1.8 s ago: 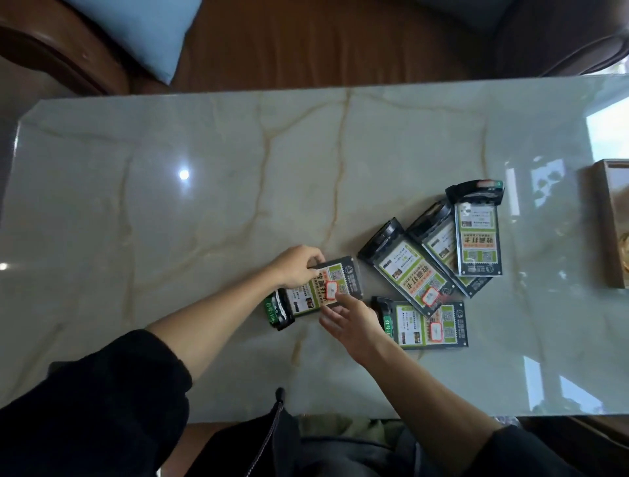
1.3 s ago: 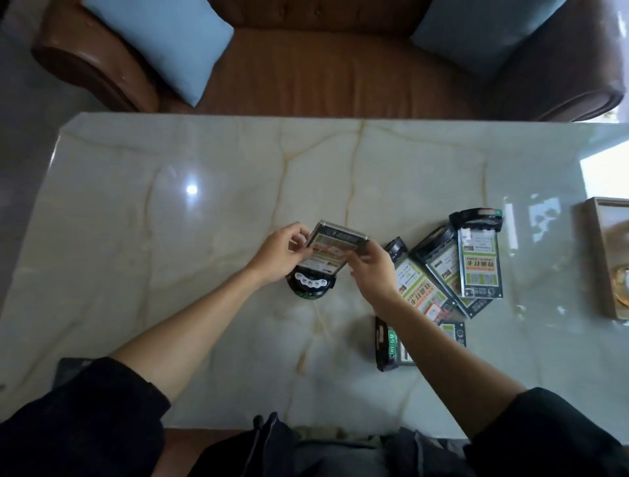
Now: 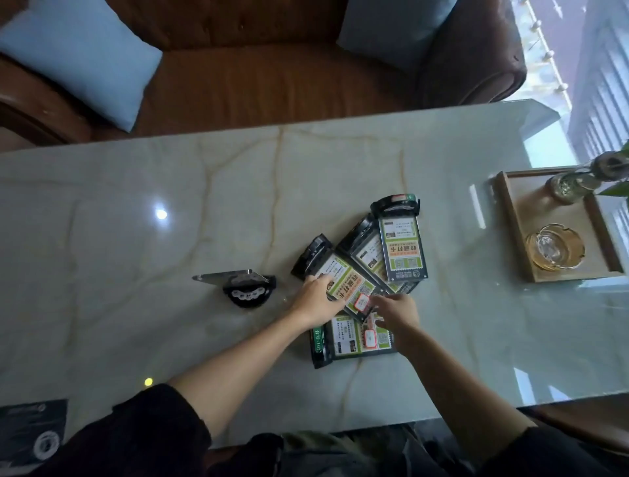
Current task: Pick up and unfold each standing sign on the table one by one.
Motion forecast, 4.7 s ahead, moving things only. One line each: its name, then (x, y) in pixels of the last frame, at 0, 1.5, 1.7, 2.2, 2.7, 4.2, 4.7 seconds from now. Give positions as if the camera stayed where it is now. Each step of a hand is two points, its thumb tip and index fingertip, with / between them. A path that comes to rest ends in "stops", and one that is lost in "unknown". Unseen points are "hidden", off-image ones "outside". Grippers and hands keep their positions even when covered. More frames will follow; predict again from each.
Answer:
acrylic sign with black base: (339, 278) (308, 228) stops
acrylic sign with black base: (401, 240) (401, 240) (401, 240) (401, 240) (400, 237) (419, 175) (419, 175)
acrylic sign with black base: (371, 254) (371, 254) (371, 254) (371, 254) (371, 254) (395, 255) (376, 248)
left hand: (344, 300)/(337, 283) (292, 212)/(289, 210) (317, 200)/(313, 191) (383, 213)/(378, 201) (406, 261)/(406, 258) (383, 269)/(376, 260) (358, 324)/(356, 305)
right hand: (372, 302)/(371, 306) (327, 208)/(317, 207) (344, 210)/(342, 201) (422, 239)/(431, 231) (416, 263)/(421, 264) (421, 218)/(418, 228) (398, 333)/(400, 343)

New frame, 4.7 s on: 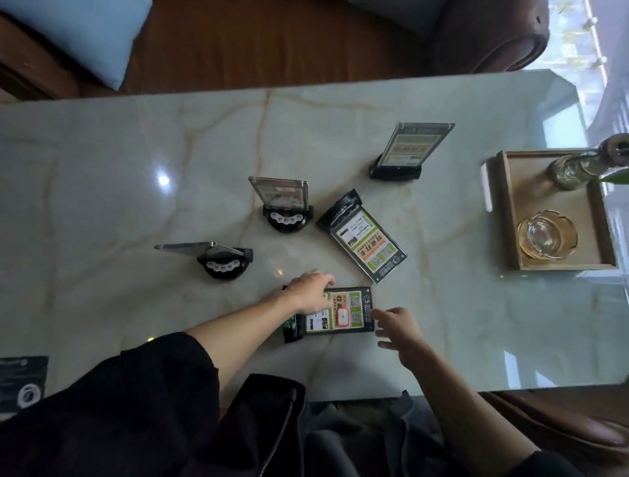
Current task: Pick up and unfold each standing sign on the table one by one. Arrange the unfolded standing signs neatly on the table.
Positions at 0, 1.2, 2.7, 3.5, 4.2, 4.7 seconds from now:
acrylic sign with black base: (329, 311) (288, 251) (293, 254) stops
acrylic sign with black base: (363, 237) (363, 237) (378, 237) (385, 203) (401, 221) (452, 216)
left hand: (331, 303)/(332, 284) (285, 246)/(278, 250) (385, 257)/(374, 264) (370, 221)/(371, 218) (395, 207)/(389, 200) (423, 132)/(419, 100)
right hand: (370, 314)/(372, 324) (307, 242)/(306, 236) (404, 262)/(403, 260) (409, 193)/(396, 193) (421, 213)/(415, 205) (476, 209)/(468, 204)

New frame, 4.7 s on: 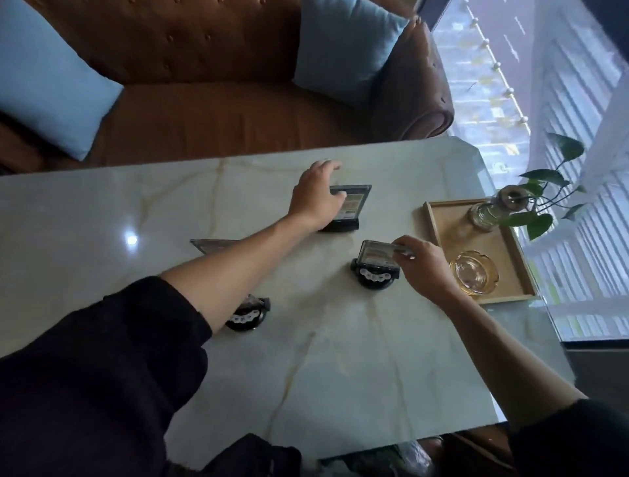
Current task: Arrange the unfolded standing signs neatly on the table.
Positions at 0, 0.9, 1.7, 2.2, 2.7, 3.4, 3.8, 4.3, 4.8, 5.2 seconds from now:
acrylic sign with black base: (214, 246) (214, 246) (214, 246) (214, 246) (214, 246) (214, 246) (214, 246) (214, 246) (214, 246) (225, 260)
acrylic sign with black base: (346, 207) (333, 229) (370, 166) (404, 137) (423, 133) stops
acrylic sign with black base: (378, 263) (412, 225) (438, 140) (467, 123) (465, 132) stops
left hand: (342, 194)/(337, 169) (340, 202)/(344, 204) (383, 136)/(386, 136) (421, 109)/(424, 109) (441, 107)/(444, 106) (438, 112)/(436, 99) (407, 109)/(400, 102) (283, 161)/(276, 157) (223, 290)/(219, 275) (221, 302)/(225, 294)
right hand: (399, 255)/(392, 251) (428, 203)/(438, 213) (470, 106)/(455, 110) (503, 93)/(490, 96) (500, 104)/(488, 107) (494, 107)/(484, 102) (494, 87)/(495, 68) (346, 136)/(344, 115) (244, 253)/(243, 233) (241, 243)/(230, 249)

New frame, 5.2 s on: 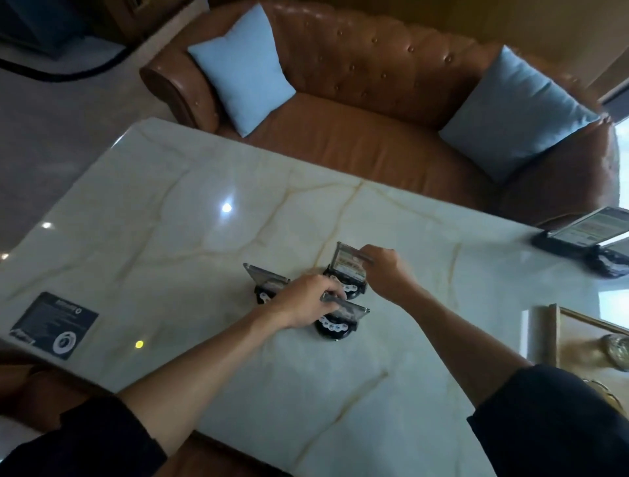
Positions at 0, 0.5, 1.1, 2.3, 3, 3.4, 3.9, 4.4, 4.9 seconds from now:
acrylic sign with black base: (267, 282) (267, 282) (267, 282) (267, 282) (267, 282) (267, 282) (290, 276) (383, 205) (420, 186)
acrylic sign with black base: (349, 269) (419, 246) (499, 205) (529, 211) stops
acrylic sign with black base: (339, 315) (356, 273) (442, 202) (479, 197) stops
left hand: (340, 304)/(345, 299) (361, 253)/(367, 250) (453, 180)/(458, 179) (467, 181)/(466, 170) (308, 215)/(302, 199) (268, 252)/(258, 237) (277, 261)/(274, 252) (378, 190)/(377, 184) (415, 168)/(416, 165)
right hand: (373, 262)/(360, 262) (449, 236)/(436, 233) (532, 193)/(521, 189) (566, 204)/(571, 183) (350, 251)/(363, 218) (293, 288)/(302, 254) (311, 264)/(305, 265) (412, 193)/(408, 192) (449, 181)/(446, 183)

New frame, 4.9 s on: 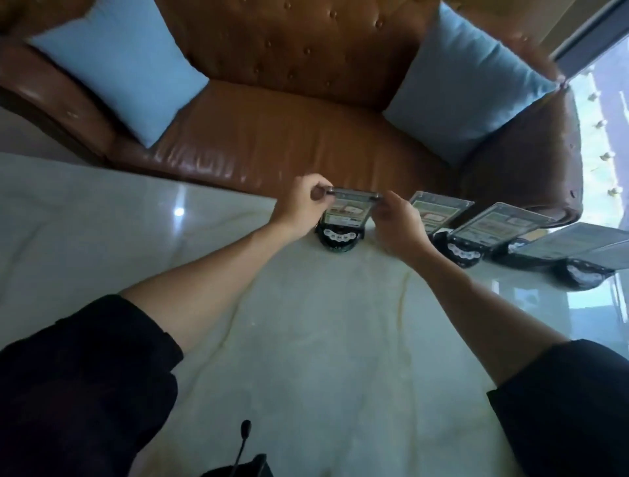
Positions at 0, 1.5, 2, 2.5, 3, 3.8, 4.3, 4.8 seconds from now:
acrylic sign with black base: (550, 246) (550, 246) (549, 241) (559, 251) (566, 253) (589, 247) (604, 247) (599, 244)
acrylic sign with black base: (595, 266) (595, 266) (614, 259) (611, 258) (619, 259) outside outside outside
left hand: (332, 200)/(332, 194) outside outside/(615, 224) outside/(613, 245) (589, 236)/(603, 233) (586, 225)/(603, 223) (591, 223)/(603, 220) (579, 207)/(574, 188)
right hand: (378, 210)/(375, 213) outside outside outside outside outside outside outside

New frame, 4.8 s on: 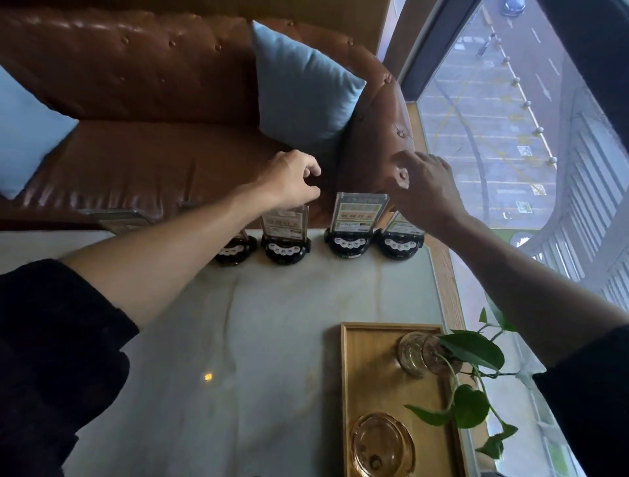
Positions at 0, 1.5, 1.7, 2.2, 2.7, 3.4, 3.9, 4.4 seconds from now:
acrylic sign with black base: (285, 230) (295, 222) (296, 223) (287, 220) stops
acrylic sign with black base: (232, 244) (232, 244) (232, 244) (232, 244) (208, 231) (230, 224) (234, 223) (229, 230)
left hand: (317, 191)/(318, 173) (284, 200)/(291, 198) (281, 201)/(290, 198) (254, 217)/(256, 191) (187, 211)/(198, 213) (211, 203)/(223, 200) (214, 204)/(224, 202) (149, 219)/(151, 185)
right hand: (391, 176)/(392, 163) (318, 196)/(315, 196) (318, 198)/(313, 197) (301, 198)/(307, 187) (220, 206)/(223, 209) (244, 200)/(241, 204) (247, 199)/(244, 200) (173, 195)/(180, 187)

